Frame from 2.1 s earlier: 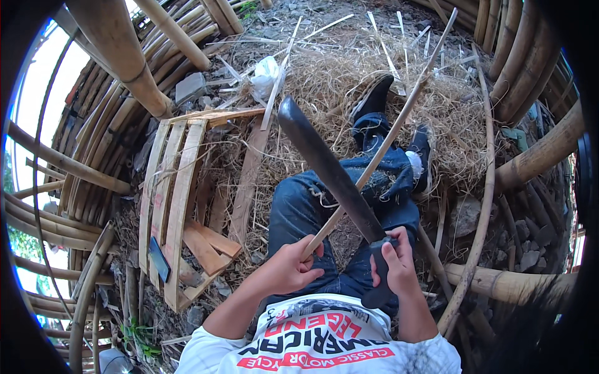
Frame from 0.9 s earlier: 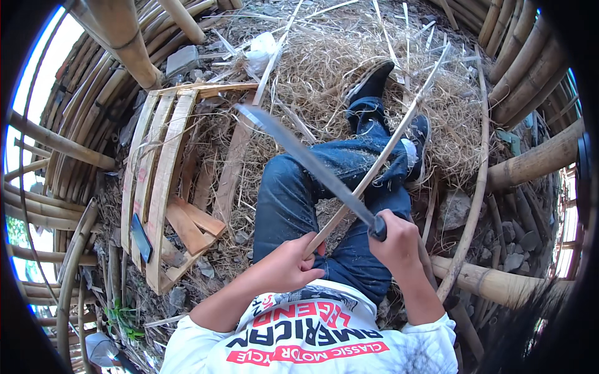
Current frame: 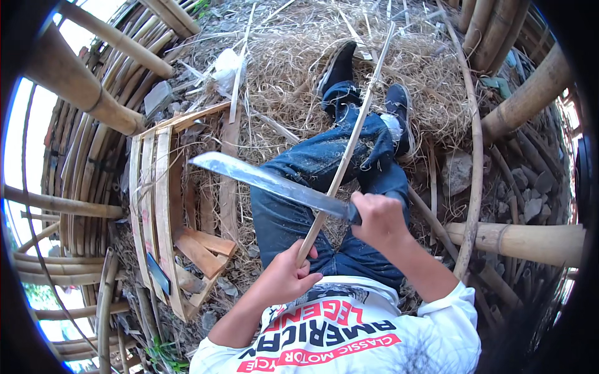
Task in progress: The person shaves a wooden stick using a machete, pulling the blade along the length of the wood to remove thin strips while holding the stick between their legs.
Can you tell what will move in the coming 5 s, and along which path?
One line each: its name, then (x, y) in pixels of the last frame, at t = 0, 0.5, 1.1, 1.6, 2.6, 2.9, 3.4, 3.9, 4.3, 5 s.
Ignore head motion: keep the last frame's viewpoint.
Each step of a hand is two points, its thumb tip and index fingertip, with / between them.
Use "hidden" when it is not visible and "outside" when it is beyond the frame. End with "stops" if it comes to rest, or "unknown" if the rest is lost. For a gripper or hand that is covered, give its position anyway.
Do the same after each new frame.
machete with black handle: (295, 193) (324, 158) (346, 154) (332, 152) (272, 193) (283, 183) (285, 198) (281, 204) (302, 196) (293, 192)
long thin bamboo stick: (354, 140) (362, 148) (362, 152) (356, 148) (332, 111) (338, 124) (356, 141) (349, 147) (347, 152) (346, 154)
left hand: (322, 275)/(315, 256) (319, 287)/(313, 267) (314, 299)/(309, 279) (306, 310)/(298, 288) (303, 282)/(295, 256) (296, 241)/(304, 251) (311, 251)/(314, 248) (301, 251)/(296, 246) (298, 252)/(294, 250) (299, 253)/(295, 256)
right hand: (356, 214)/(359, 203) (381, 184)/(386, 175) (391, 185)/(394, 180) (393, 180)/(398, 169) (342, 222)/(348, 209) (327, 234)/(334, 228) (325, 241)/(337, 236) (320, 248)/(332, 238) (337, 231)/(354, 221) (333, 229)/(349, 224)

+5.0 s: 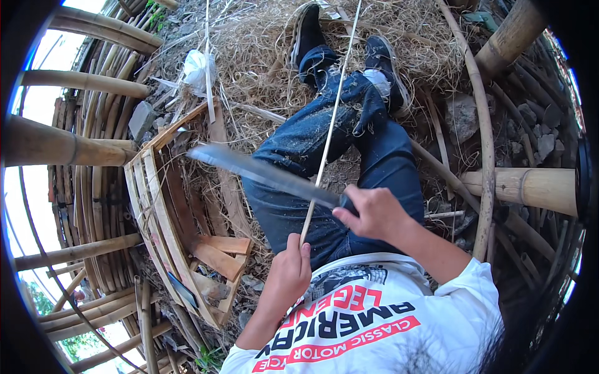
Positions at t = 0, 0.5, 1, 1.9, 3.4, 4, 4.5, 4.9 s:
machete with black handle: (285, 180) (282, 182) (291, 161) (308, 130) (295, 142) (305, 146) (299, 151) (266, 196)
long thin bamboo stick: (332, 124) (331, 126) (332, 117) stops
left hand: (306, 243)/(304, 246) (301, 246)/(299, 248) (302, 244)/(299, 244) (298, 246)/(297, 249) (286, 259)/(281, 262) (283, 254)/(278, 259) (287, 249)/(284, 253) (295, 246)/(284, 248)
right hand: (337, 209)/(354, 200) (334, 202)/(354, 191) (342, 183)/(359, 172) (357, 150)/(373, 141) (332, 164)/(352, 149) (349, 151)/(368, 135) (338, 175)/(357, 164) (319, 225)/(335, 210)

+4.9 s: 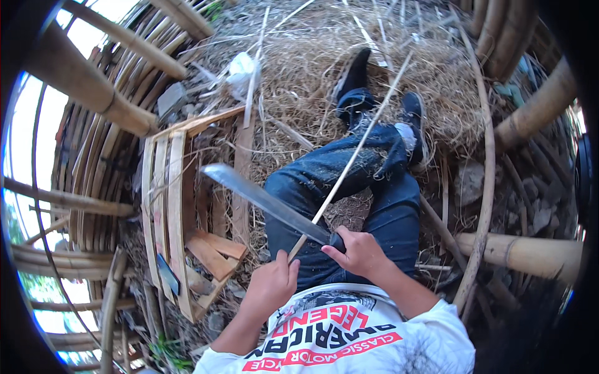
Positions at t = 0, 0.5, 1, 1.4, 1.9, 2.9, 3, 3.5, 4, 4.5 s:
machete with black handle: (281, 211) (282, 221) (346, 160) (293, 207) (321, 173) (359, 122) (359, 116) (317, 185) (345, 154) (274, 235)
long thin bamboo stick: (355, 155) (355, 157) (356, 165) (355, 161) (353, 166) (351, 170) (351, 167) (353, 160) (351, 162) (358, 162)
left hand: (297, 263)/(284, 262) (302, 260)/(290, 257) (301, 267)/(289, 269) (303, 263)/(292, 265) (299, 266)/(289, 269) (291, 279)/(279, 281) (292, 275)/(280, 278) (289, 271)/(277, 274) (295, 265)/(284, 269) (305, 265)/(297, 258)
right hand: (323, 248)/(339, 239) (326, 255)/(342, 247) (372, 195)/(383, 202) (338, 238)/(354, 234) (357, 203)/(373, 203) (385, 149)/(400, 156) (383, 148)/(398, 156) (351, 202)/(373, 189) (369, 188)/(388, 188) (316, 263)/(332, 253)

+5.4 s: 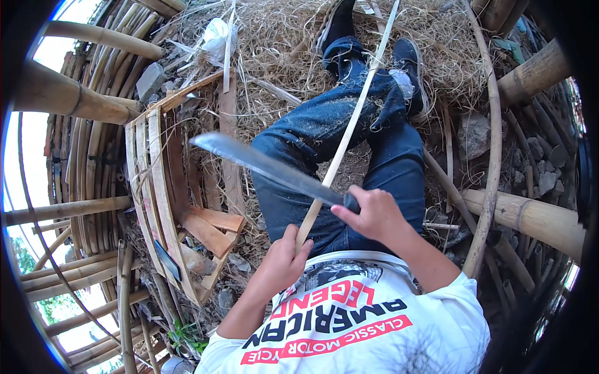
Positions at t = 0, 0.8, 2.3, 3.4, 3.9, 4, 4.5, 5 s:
machete with black handle: (290, 177) (287, 192) (354, 102) (359, 88) (328, 129) (326, 137) (328, 144) (378, 87)
long thin bamboo stick: (354, 122) (347, 127) (344, 141) (344, 133) (342, 126) (340, 129) (338, 128) (345, 114)
left hand: (311, 241)/(300, 237) (309, 241)/(299, 242) (294, 263)/(286, 264) (289, 257)/(282, 262) (287, 247)/(278, 253) (282, 250)/(275, 256) (288, 246)/(278, 253) (287, 235)/(279, 244)
right hand: (334, 208)/(355, 203) (334, 222)/(359, 215) (389, 133)/(409, 141) (390, 117)/(410, 126) (365, 158)/(391, 154) (365, 166)/(389, 155) (375, 173)/(389, 159) (413, 126)/(422, 117)

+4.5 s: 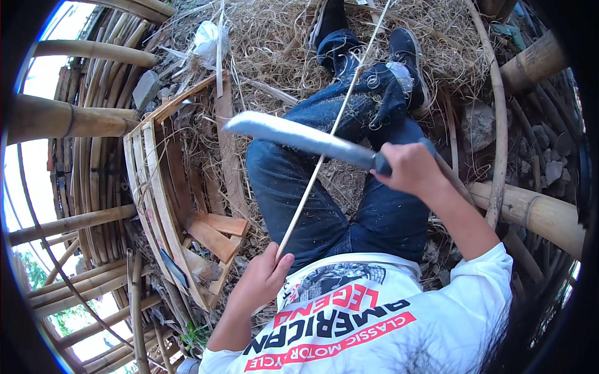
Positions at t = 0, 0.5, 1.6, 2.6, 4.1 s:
machete with black handle: (326, 145) (376, 81) (364, 92) (293, 183) (303, 189)
long thin bamboo stick: (335, 128) (341, 113) (339, 111) (345, 117) (355, 128)
left hand: (289, 252)/(280, 259) (287, 242)/(280, 250) (286, 236)/(280, 244) (307, 242)/(295, 248) (309, 242)/(305, 252)
right hand: (377, 173)/(391, 157) (414, 121)/(424, 111) (405, 130)/(414, 122) (327, 239)/(348, 228) (364, 221)/(372, 213)

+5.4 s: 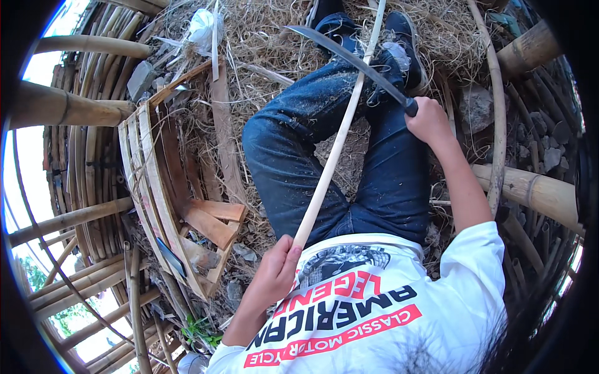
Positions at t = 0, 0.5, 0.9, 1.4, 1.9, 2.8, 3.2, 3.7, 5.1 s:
machete with black handle: (367, 69) (362, 63) (328, 129) (320, 142) (368, 78) (288, 197) (295, 184) (297, 180) (285, 208)
long thin bamboo stick: (348, 117) (344, 112) (342, 108) (340, 103) (345, 103) (350, 103) (350, 108) (346, 115) (337, 124)
left hand: (297, 243)/(295, 255) (289, 248)/(290, 258) (282, 259)/(279, 267) (279, 250)/(281, 261) (292, 236)/(293, 248) (302, 227)/(316, 224) (307, 223)/(320, 223) (303, 224)/(316, 223) (308, 236)/(297, 231)
right hand: (408, 109)/(414, 109) (408, 101)/(416, 98) (385, 139)/(390, 130) (379, 145)/(383, 136) (385, 133)/(400, 134) (352, 239)/(362, 227) (361, 220)/(368, 213) (366, 209)/(374, 200) (349, 221)/(358, 213)

